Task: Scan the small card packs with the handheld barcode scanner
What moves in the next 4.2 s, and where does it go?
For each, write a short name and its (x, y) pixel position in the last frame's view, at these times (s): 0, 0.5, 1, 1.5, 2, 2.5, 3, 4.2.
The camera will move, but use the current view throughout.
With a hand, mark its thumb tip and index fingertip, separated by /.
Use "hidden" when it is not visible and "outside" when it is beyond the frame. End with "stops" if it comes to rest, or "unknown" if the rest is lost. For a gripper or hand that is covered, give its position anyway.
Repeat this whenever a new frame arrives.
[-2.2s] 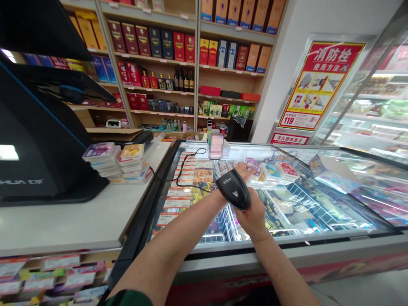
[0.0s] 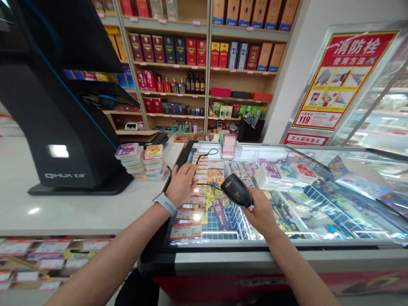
yellow card pack: (154, 151) (153, 148) (155, 151) (168, 154) (204, 173) (205, 178) (206, 175) (206, 174)
left hand: (196, 179)/(199, 167) (163, 162)/(160, 147) (158, 160)/(164, 155) (169, 164)/(176, 153) (194, 177)/(202, 174) (198, 184)/(202, 178) (201, 185)/(201, 173) (196, 175)/(201, 177)

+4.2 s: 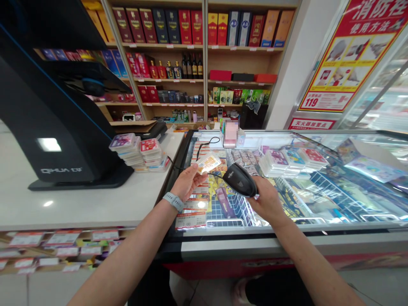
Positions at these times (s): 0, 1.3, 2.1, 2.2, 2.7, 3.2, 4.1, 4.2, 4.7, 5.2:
left hand: (197, 164)/(203, 166) (204, 171)/(198, 163) stops

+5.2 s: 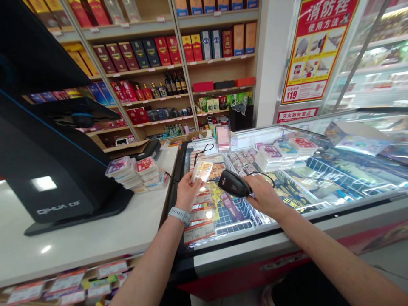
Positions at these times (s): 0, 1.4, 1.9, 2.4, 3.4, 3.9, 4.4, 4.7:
yellow card pack: (203, 170) (284, 138) (287, 143) stops
purple card pack: (118, 166) (118, 166) (118, 166) (118, 166) (119, 166) (124, 166) (169, 166) (190, 166)
left hand: (204, 179)/(199, 173) (292, 141)/(292, 142) (293, 152)/(291, 152) (282, 158)/(282, 148) (139, 172)/(124, 160) (120, 176)/(124, 166) unknown

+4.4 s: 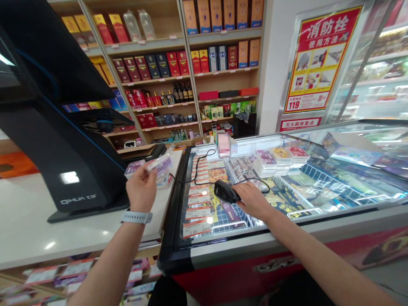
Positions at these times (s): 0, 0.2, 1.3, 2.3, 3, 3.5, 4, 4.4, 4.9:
black handheld barcode scanner: (226, 192) (226, 192) (231, 186) stops
purple card pack: (173, 168) (192, 169) (195, 178) (202, 172) stops
right hand: (239, 198)/(231, 191) (240, 198)/(231, 190) (242, 194)/(235, 185) stops

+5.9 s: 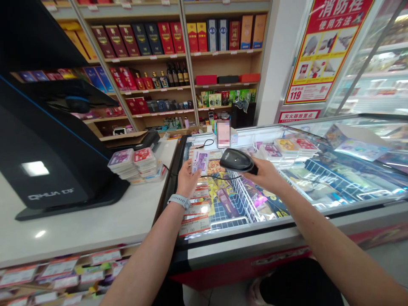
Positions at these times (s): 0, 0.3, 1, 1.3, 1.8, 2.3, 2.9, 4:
black handheld barcode scanner: (239, 162) (238, 160) (237, 164) (236, 165) (236, 162) (231, 168) stops
right hand: (242, 173)/(240, 166) (241, 170)/(239, 164) (243, 176)/(240, 170) (241, 176)/(239, 171) (240, 174)/(238, 166) (238, 178)/(237, 173) (237, 178)/(237, 173) (238, 176)/(237, 169)

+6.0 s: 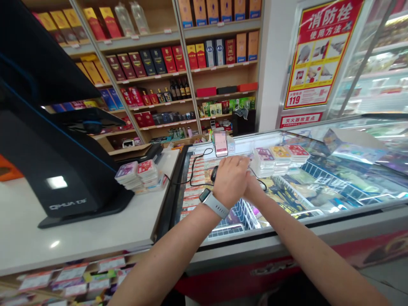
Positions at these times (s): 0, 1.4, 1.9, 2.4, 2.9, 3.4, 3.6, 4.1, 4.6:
black handheld barcode scanner: (215, 174) (224, 178) stops
purple card pack: (126, 170) (124, 173) (155, 171) (191, 172) (190, 170) (193, 170) (190, 168) (194, 167) (195, 167)
left hand: (248, 172)/(250, 161) (123, 180)/(125, 170) (150, 174)/(151, 171) (191, 179)/(188, 174) (190, 172)/(187, 169) (196, 176)/(193, 170) (194, 175)/(191, 170) (195, 174)/(190, 165) (196, 174)/(191, 165)

